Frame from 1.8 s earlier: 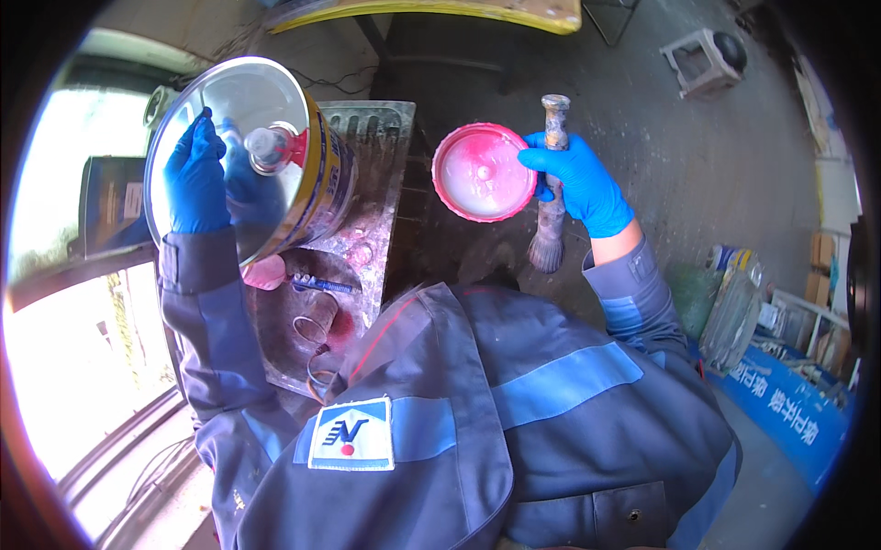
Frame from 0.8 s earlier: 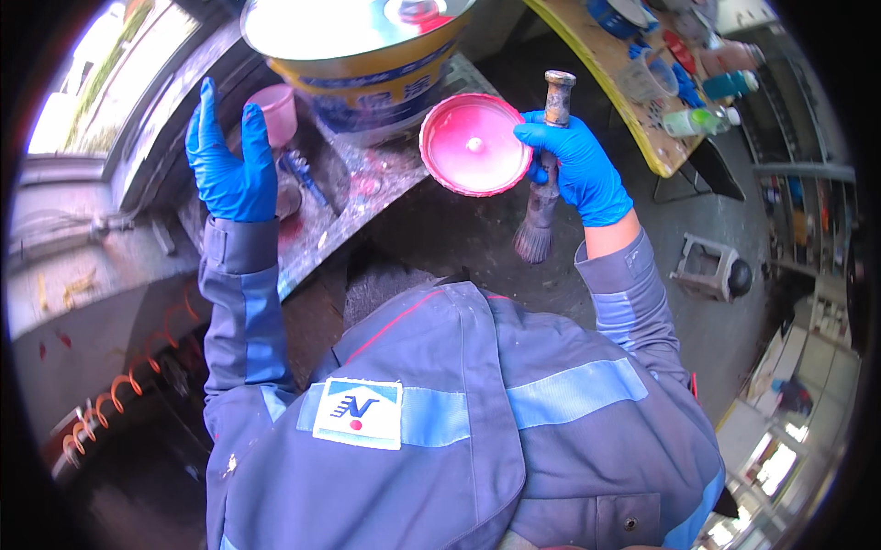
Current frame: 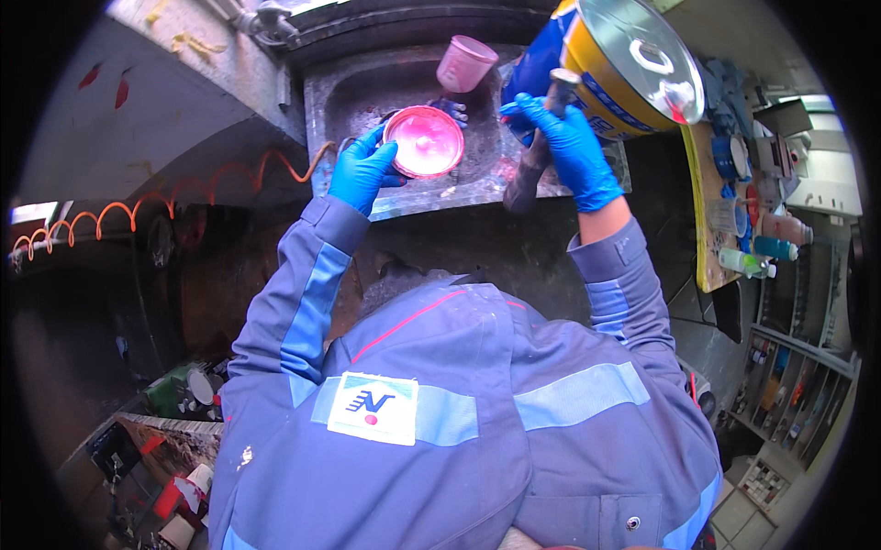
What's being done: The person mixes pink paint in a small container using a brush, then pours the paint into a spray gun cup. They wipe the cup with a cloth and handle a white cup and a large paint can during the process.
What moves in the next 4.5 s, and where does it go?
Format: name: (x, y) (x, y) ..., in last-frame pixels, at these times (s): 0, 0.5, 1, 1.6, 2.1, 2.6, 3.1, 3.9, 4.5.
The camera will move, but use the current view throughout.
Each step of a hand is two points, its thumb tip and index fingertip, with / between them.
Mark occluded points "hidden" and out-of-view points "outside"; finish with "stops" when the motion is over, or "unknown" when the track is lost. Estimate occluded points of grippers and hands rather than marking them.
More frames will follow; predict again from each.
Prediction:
round pink lid: (423, 142) (393, 126) (384, 125) (380, 135) (386, 131) (390, 129) (399, 132) (398, 128) (404, 124)
round paint brush: (541, 142) (411, 93) (408, 98) (423, 94) (442, 115) (426, 115) (420, 121) (425, 117) (436, 106)
left hand: (396, 140)/(393, 125) (373, 131)/(370, 113) (371, 135)/(362, 119) (367, 147)/(357, 130) (372, 142)/(361, 126) (381, 138)/(369, 122) (386, 134)/(381, 118) stops
right hand: (522, 100)/(508, 108) (402, 102)/(397, 91) (398, 106)/(394, 101) (413, 97)/(412, 93) (439, 119)/(437, 111) (418, 123)/(411, 112) (416, 123)/(400, 120) (419, 127)/(412, 120) (427, 105)/(425, 103)

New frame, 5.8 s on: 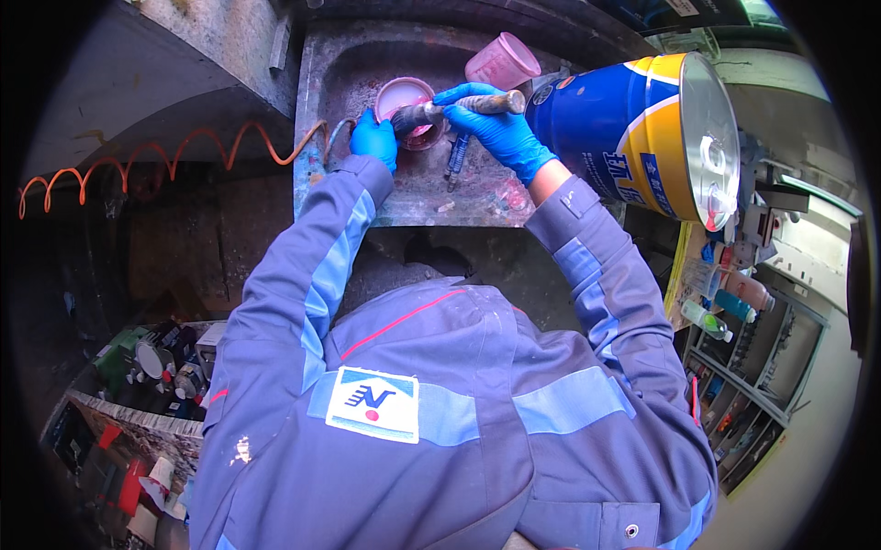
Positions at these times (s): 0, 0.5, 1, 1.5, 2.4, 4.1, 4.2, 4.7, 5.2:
round pink lid: (405, 106) (401, 113) (397, 108) (403, 93) (409, 115) (405, 99) (413, 97) (448, 103) (412, 124)
round paint brush: (454, 109) (451, 120) (465, 108) (484, 109) (503, 133) (516, 137) (507, 136) (513, 128) (489, 131)
left hand: (384, 122)/(378, 108) (384, 122)/(383, 118) (380, 120)/(382, 114) (381, 116)/(379, 100) (387, 103)/(401, 88) (384, 74)/(389, 63) (389, 73)/(394, 61) (434, 124)/(438, 94) (405, 133)/(407, 105)
right hand: (448, 112)/(442, 105) (441, 127)/(434, 117) (455, 107)/(452, 99) (479, 107)/(477, 97) (511, 132)/(508, 120) (517, 120)/(507, 114) (507, 120)/(496, 114) (491, 113)/(484, 107) (499, 132)/(487, 111)

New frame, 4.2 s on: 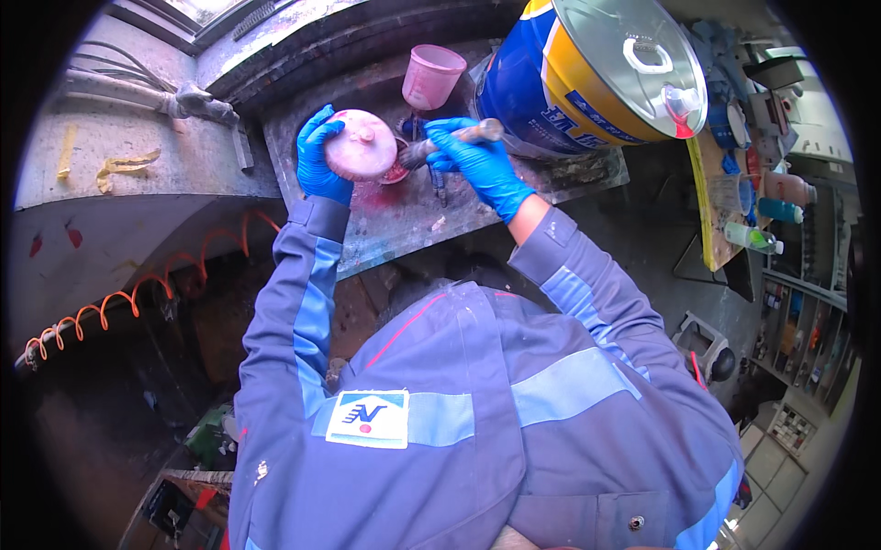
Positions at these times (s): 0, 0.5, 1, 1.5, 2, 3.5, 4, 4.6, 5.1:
round pink lid: (359, 144) (383, 138) (370, 167) (357, 157) (369, 153) (353, 153) (351, 166) (362, 173) (351, 150)
round paint brush: (449, 142) (448, 132) (409, 152) (432, 141) (421, 156) (455, 148) (454, 166) (464, 161) (482, 155)
left hand: (331, 135)/(329, 123) (376, 163)/(374, 134) (365, 178)/(362, 151) (362, 176)/(352, 154) (371, 178)/(365, 153) (351, 176)/(343, 161) (332, 171)/(346, 162) (340, 175)/(353, 168) (334, 160)/(344, 150)
right hand: (439, 128)/(432, 127) (422, 129)/(417, 126) (419, 148)/(405, 133) (446, 129)/(431, 124) (420, 160)/(411, 147) (455, 135)/(446, 128) (459, 161)/(446, 151) (455, 169)/(448, 157) (490, 150)/(483, 142)

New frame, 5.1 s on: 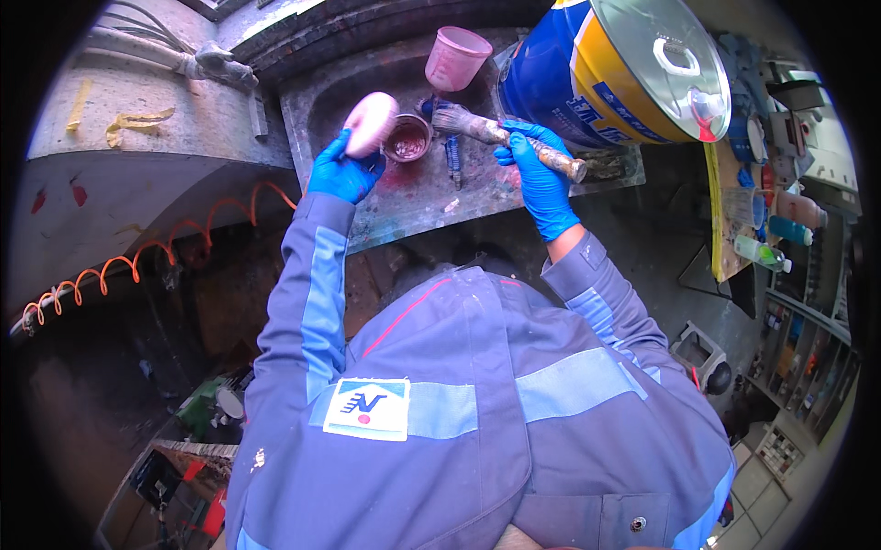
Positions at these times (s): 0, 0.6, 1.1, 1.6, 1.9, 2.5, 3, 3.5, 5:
large blue and yellow can: (614, 73) (614, 73) (614, 73) (614, 73) (614, 73) (614, 73) (614, 73) (615, 69) (661, 254)
round pink lid: (369, 125) (366, 146) (350, 169) (342, 180) (328, 186) (485, 233) (608, 303) (611, 308) (549, 335)
round paint brush: (504, 139) (419, 147) stops
spray gun with pink cup: (445, 91) (445, 91) (445, 91) (445, 94) (458, 86) (633, 214) (712, 338) (707, 326) (628, 346)
left hand: (351, 134)/(361, 125) (356, 174)/(350, 155) (339, 187)/(329, 167) (329, 196)/(305, 176) (313, 203)/(279, 181) (459, 228)/(455, 187) (653, 58)/(694, 55) (672, 12)/(671, 12) (697, 285)/(682, 279)
right hand: (512, 135)/(505, 126) (409, 155)/(409, 133) (438, 154)/(449, 136) (446, 142)/(454, 140) (456, 133)/(455, 131) (548, 250)/(545, 232) (626, 308)/(632, 308) (627, 310)/(634, 306) (560, 342)/(567, 338)

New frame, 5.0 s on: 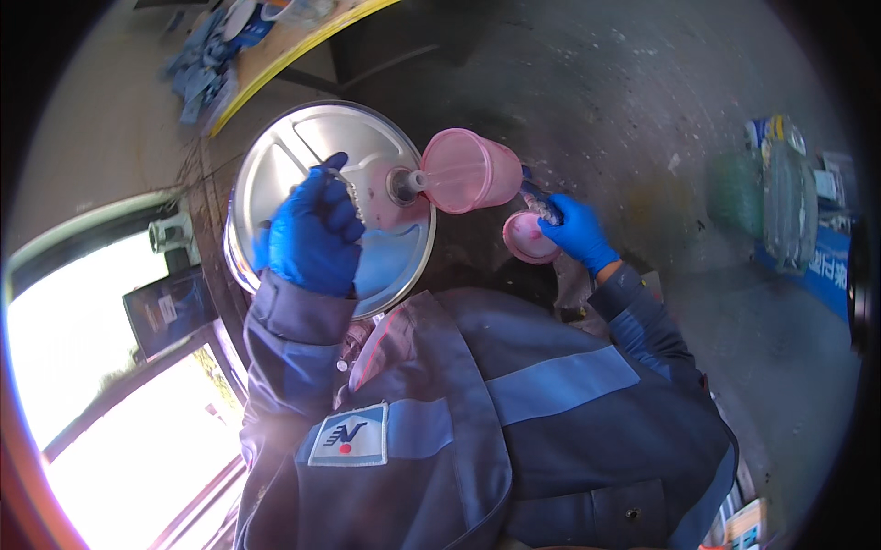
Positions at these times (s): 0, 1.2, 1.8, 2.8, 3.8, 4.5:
large blue and yellow can: (328, 213) (226, 257) stops
round pink lid: (531, 236) (384, 233) (224, 360) (286, 426) (282, 292) (157, 382)
spray gun with pink cup: (493, 179) (311, 144) (339, 229) (320, 372) (333, 312) (219, 370)
left hand: (320, 169)/(347, 159) (304, 233)/(361, 207) (245, 391)/(196, 341) (298, 424)/(250, 409) (291, 473)/(239, 492) (411, 429)/(400, 425)
right hand: (542, 222)/(546, 203) (376, 209)/(375, 191) (408, 253)/(414, 233) (386, 336)/(379, 316) (404, 321)/(389, 312) (280, 390)/(275, 385)

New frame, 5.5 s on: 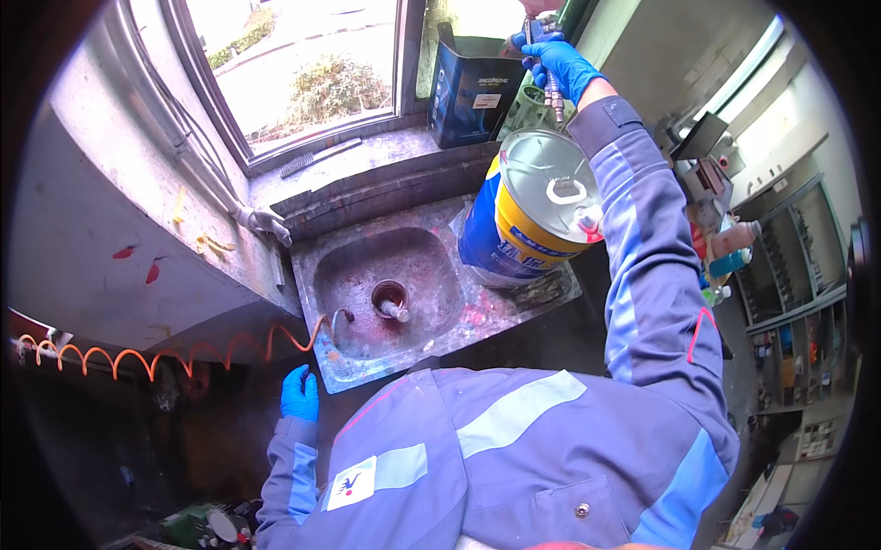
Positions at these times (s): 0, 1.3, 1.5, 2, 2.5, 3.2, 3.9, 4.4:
round pink lid: hidden (549, 391) (597, 376) (615, 201) hidden hidden hidden hidden
spray gun with pink cup: (540, 30) (516, 394) (549, 383) (629, 306) (637, 322) (640, 367) (644, 316) (599, 342)
light blue cloth: hidden hidden hidden hidden hidden (667, 132) (702, 302) (613, 289)
left hand: (310, 376)/(304, 368) (511, 424)/(599, 394) (570, 405)/(630, 374) (627, 180)/(620, 180) (516, 81)/(512, 66) (657, 121)/(659, 120) (691, 309)/(699, 305) (612, 342)/(609, 337)
right hand: (522, 45)/(515, 41) (532, 426)/(523, 392) (559, 415)/(556, 385) (630, 350)/(641, 328) (635, 360)/(640, 340) (625, 379)/(626, 374) (641, 362)/(641, 338) (613, 380)/(615, 353)

